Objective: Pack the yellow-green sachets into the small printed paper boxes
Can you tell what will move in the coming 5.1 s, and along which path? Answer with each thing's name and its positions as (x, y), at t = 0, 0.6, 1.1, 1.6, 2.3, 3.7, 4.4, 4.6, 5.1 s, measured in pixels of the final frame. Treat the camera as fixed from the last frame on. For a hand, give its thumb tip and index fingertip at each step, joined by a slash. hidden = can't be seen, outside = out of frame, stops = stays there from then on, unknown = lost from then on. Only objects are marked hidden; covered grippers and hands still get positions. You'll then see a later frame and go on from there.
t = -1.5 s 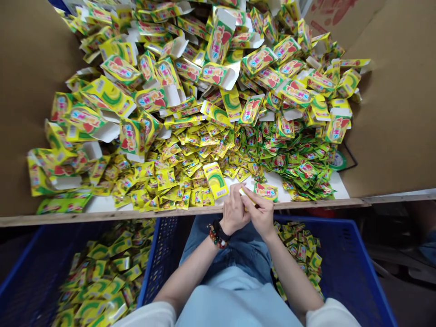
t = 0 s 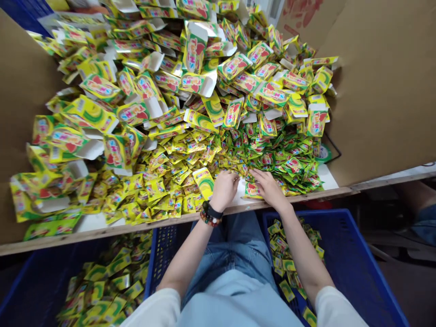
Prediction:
small yellow printed paper box: (253, 190) (253, 190) (253, 190) (253, 190) (253, 190) (241, 202) (234, 208) stops
bunch of yellow-green sachets: hidden (241, 189) (232, 194) (256, 187) (261, 184) (246, 193) hidden hidden hidden
left hand: (238, 180)/(240, 182) (242, 194)/(239, 182) (238, 194)/(235, 192) (221, 173)/(219, 165) (240, 185)/(242, 182) (245, 207)/(240, 191) (243, 208)/(232, 192) (243, 210)/(232, 194) (243, 208)/(233, 189)
right hand: (260, 183)/(249, 174) (245, 193)/(246, 188) (236, 193)/(239, 193) (259, 183)/(259, 182) (264, 183)/(264, 175) (249, 188)/(239, 189) (245, 200)/(256, 179) (237, 202)/(232, 189) (232, 199)/(229, 191)

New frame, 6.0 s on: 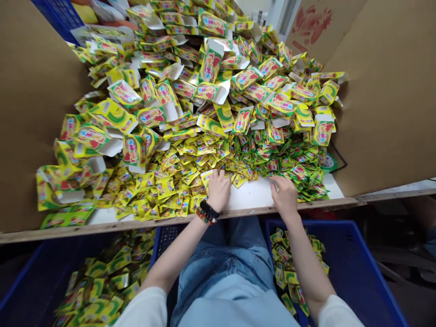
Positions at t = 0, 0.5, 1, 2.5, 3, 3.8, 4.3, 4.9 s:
small yellow printed paper box: (207, 180) (207, 180) (207, 180) (227, 191) (234, 195) (235, 205) (232, 202) (238, 202)
bunch of yellow-green sachets: hidden hidden (241, 187) (258, 189) (252, 188) (238, 192) hidden hidden
left hand: (226, 183)/(229, 184) (222, 176)/(223, 177) (240, 183)/(233, 177) (223, 199)/(226, 190) (236, 203)/(234, 186) (242, 210)/(239, 193) (240, 203)/(234, 189) (243, 208)/(238, 192)
right hand: (272, 183)/(266, 180) (260, 170)/(258, 171) (246, 181)/(249, 181) (257, 188)/(260, 180) (250, 184)/(252, 181) (241, 195)/(230, 183) (240, 197)/(230, 192) (239, 199)/(234, 190)

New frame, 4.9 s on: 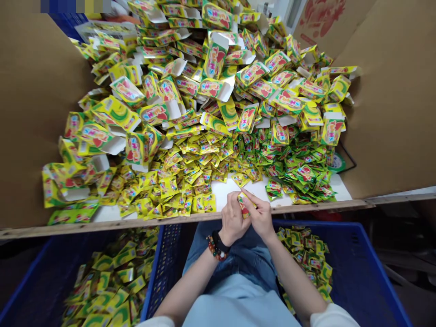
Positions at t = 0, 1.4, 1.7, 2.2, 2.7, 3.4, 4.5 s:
small yellow printed paper box: (243, 205) (242, 207) (241, 205) (302, 225) hidden hidden hidden
small yellow printed paper box: (154, 114) (154, 114) (154, 114) (154, 114) (154, 114) (154, 114) (244, 202)
bunch of yellow-green sachets: hidden hidden hidden hidden (272, 182) (242, 190) (255, 193)
left hand: (247, 209)/(242, 192) (246, 208)/(239, 195) (241, 209)/(239, 196) (243, 207)/(237, 193) (239, 181)/(243, 179) (228, 181)/(236, 181) (244, 208)/(244, 188)
right hand: (243, 199)/(238, 190) (245, 209)/(241, 198) (242, 215)/(235, 204) (291, 221)/(288, 212) (276, 182)/(270, 179) (246, 192)/(239, 189) (257, 189)/(246, 186)

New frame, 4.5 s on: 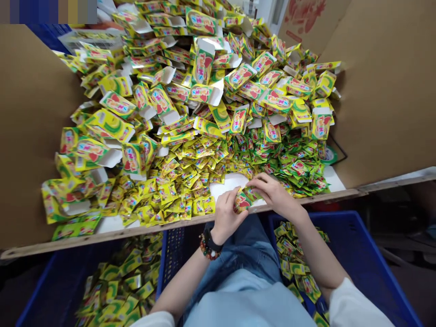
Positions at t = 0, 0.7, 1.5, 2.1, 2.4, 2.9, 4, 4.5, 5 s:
small yellow printed paper box: (208, 127) (208, 127) (208, 127) (208, 127) (208, 127) (208, 127) (208, 120) (210, 182) (237, 203)
bunch of yellow-green sachets: hidden hidden hidden hidden (264, 196) (243, 190) (259, 189) (234, 195) (254, 194)
left hand: (243, 207)/(241, 188) (248, 208)/(237, 192) (244, 208)/(236, 192) (209, 192)/(208, 186) (200, 183)/(201, 183) (238, 188)/(235, 190) (214, 131)/(214, 129) (228, 183)/(210, 170) (241, 206)/(238, 191)
right hand: (253, 189)/(243, 187) (246, 201)/(249, 181) (237, 207)/(234, 192) (279, 201)/(272, 193) (261, 194)/(261, 190) (244, 187)/(246, 184) (260, 187)/(255, 185) (236, 201)/(225, 200) (252, 191)/(250, 191)

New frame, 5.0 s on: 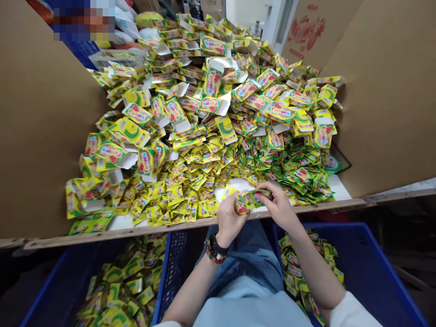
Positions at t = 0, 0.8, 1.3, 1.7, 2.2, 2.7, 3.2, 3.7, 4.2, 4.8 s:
small yellow printed paper box: (230, 193) (230, 193) (230, 193) (230, 193) (230, 193) (230, 193) (230, 193) (245, 196) (245, 199) (247, 209)
bunch of yellow-green sachets: (258, 196) (244, 200) hidden hidden hidden hidden hidden hidden hidden hidden
bunch of yellow-green sachets: hidden hidden hidden hidden hidden hidden (259, 187) (266, 195) (257, 193) (256, 197)
right hand: (255, 193)/(253, 193) (247, 202)/(241, 194) (248, 206)/(248, 188) (240, 208)/(235, 200) (249, 220)/(240, 210) (270, 175)/(272, 175) (257, 190)/(255, 190) (266, 192)/(265, 190) (259, 191)/(252, 190) (255, 198)/(252, 189)

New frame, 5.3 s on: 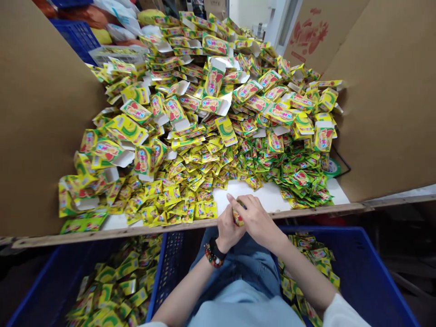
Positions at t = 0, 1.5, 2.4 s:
left hand: (247, 217)/(239, 203) (243, 215)/(237, 201) (254, 182)/(253, 181)
right hand: (242, 209)/(228, 193) (238, 211)/(232, 201) (272, 177)/(267, 171)

